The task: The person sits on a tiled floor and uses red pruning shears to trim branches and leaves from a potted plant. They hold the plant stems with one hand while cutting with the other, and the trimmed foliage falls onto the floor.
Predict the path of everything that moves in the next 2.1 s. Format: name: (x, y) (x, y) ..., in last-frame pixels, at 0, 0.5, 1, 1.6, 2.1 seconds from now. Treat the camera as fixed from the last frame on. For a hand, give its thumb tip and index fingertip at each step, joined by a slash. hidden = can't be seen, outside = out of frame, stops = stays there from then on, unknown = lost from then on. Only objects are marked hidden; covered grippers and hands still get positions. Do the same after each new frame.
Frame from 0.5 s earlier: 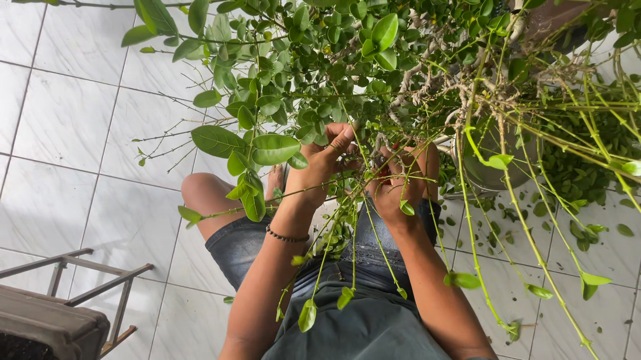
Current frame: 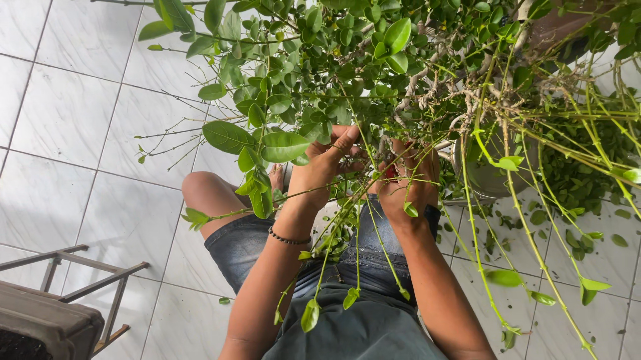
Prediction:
left hand: (359, 131)/(359, 135) (365, 125)/(359, 121) stops
right hand: (387, 158)/(394, 137) (393, 155)/(401, 133) (400, 153)/(406, 134) (384, 155)/(394, 140) (376, 168)/(397, 143)

